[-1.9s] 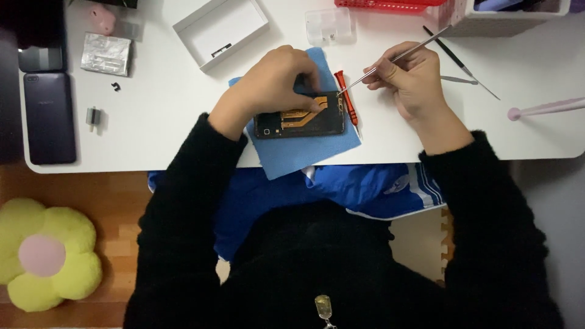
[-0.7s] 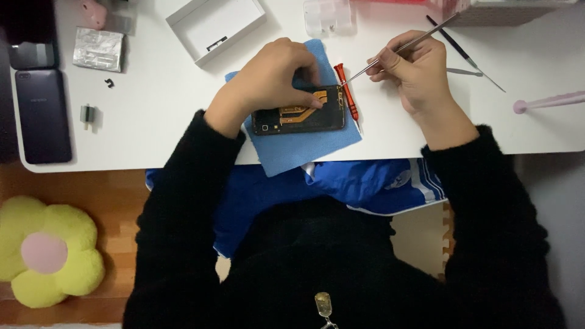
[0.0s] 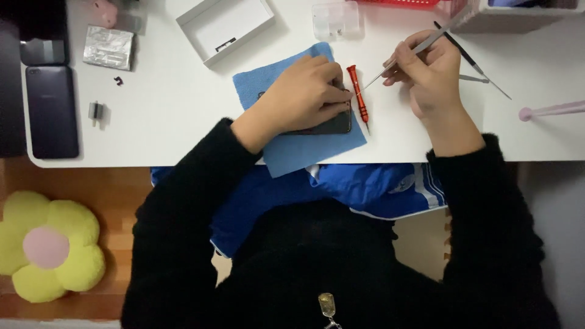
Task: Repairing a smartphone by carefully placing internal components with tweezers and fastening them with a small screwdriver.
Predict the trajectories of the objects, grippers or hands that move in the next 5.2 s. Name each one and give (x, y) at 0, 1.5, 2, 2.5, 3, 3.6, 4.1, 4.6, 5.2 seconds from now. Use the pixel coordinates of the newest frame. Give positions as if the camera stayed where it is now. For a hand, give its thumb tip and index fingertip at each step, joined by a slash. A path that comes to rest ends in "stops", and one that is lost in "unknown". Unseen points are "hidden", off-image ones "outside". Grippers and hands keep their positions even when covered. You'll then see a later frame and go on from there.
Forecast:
silver metal tweezers: (413, 51) (411, 64) (411, 64) hidden hidden hidden hidden hidden hidden
small red screwdriver: (360, 99) (364, 99) (367, 65) (385, 40) (372, 40) (374, 45) (370, 48) (365, 52) (364, 53)
left hand: (350, 106)/(351, 98) (336, 89)/(334, 88) stops
right hand: (396, 46)/(398, 52) (368, 101)/(380, 102) (368, 63)/(371, 70) (383, 42)/outside (371, 40)/outside (365, 47)/(378, 9) (358, 54)/(371, 22) (356, 54)/(367, 23) (354, 56)/(365, 23)

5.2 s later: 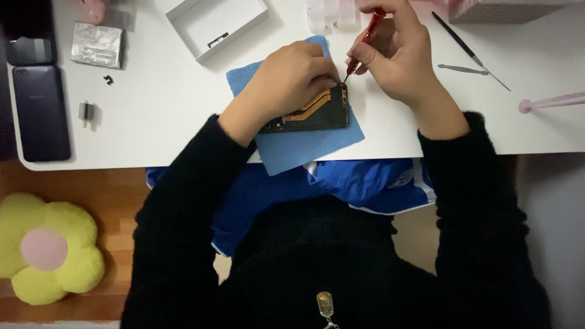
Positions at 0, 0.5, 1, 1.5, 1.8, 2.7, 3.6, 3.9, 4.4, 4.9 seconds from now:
small red screwdriver: (363, 44) (363, 44) (355, 59) (360, 64) (359, 65) (359, 65) (359, 63) (358, 64) (360, 63) (363, 62)
left hand: (332, 81)/(331, 79) (333, 81)/(333, 79) (355, 78)/(356, 78) (361, 82)/(366, 75) (368, 86)/(366, 68) (358, 82)/(362, 69) (358, 81)/(363, 74) (366, 90)/(344, 70) (364, 81)/(354, 71) (356, 78)/(364, 72)
right hand: (352, 47)/(362, 12) (349, 50)/(360, 13) (351, 70)/(346, 38) (362, 61)/(351, 47) (362, 56)/(352, 49) (359, 57)/(351, 49) (360, 57)/(351, 49) (361, 56)/(352, 48) stops

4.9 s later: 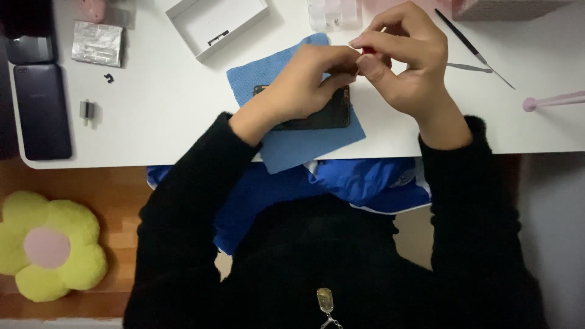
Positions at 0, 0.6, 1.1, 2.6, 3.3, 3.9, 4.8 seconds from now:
silver metal tweezers: hidden hidden hidden hidden hidden (415, 63) (408, 16)
small red screwdriver: (362, 59) (359, 61) (357, 61) (358, 63) (359, 60) (309, 59) (314, 68)
left hand: (355, 76)/(364, 70) (368, 85)/(353, 66) (364, 81)/(354, 73) (366, 84)/(355, 64) (352, 78)/(352, 79) (302, 62)/(301, 59) (322, 56)/(317, 22)
right hand: (361, 56)/(353, 42) (361, 55)/(353, 43) (361, 55)/(353, 42) (361, 60)/(350, 45) (360, 55)/(351, 42) (398, 53)/(431, 60) (371, 17)/(378, 14)

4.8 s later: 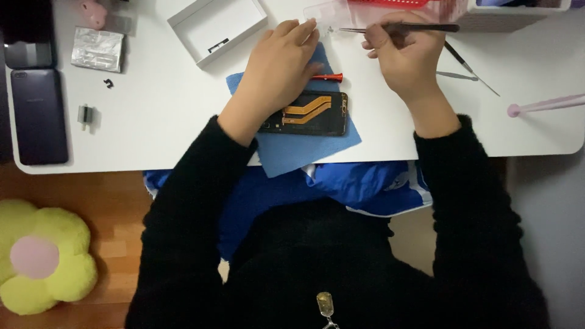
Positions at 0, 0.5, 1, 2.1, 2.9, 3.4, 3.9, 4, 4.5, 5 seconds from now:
silver metal tweezers: (400, 28) (382, 31) (386, 30) (399, 31) (410, 103) stops
small clear plastic box: (329, 18) (329, 20) (329, 22) (333, 26) (333, 32) (333, 32) hidden hidden hidden hidden
left hand: (319, 65)/(314, 33) (321, 66)/(317, 35) (320, 68)/(317, 36) (318, 59)/(320, 33) (312, 136)/(323, 131) (315, 136)/(325, 131) (318, 137)/(325, 130) (317, 137)/(325, 130) (317, 137)/(325, 130) (324, 141)/(325, 127)
right hand: (367, 28)/(373, 26) (354, 30)/(359, 29) (358, 29)/(362, 28) (386, 27)/(381, 38) (386, 103)/(384, 112) (380, 103)/(379, 113) stops

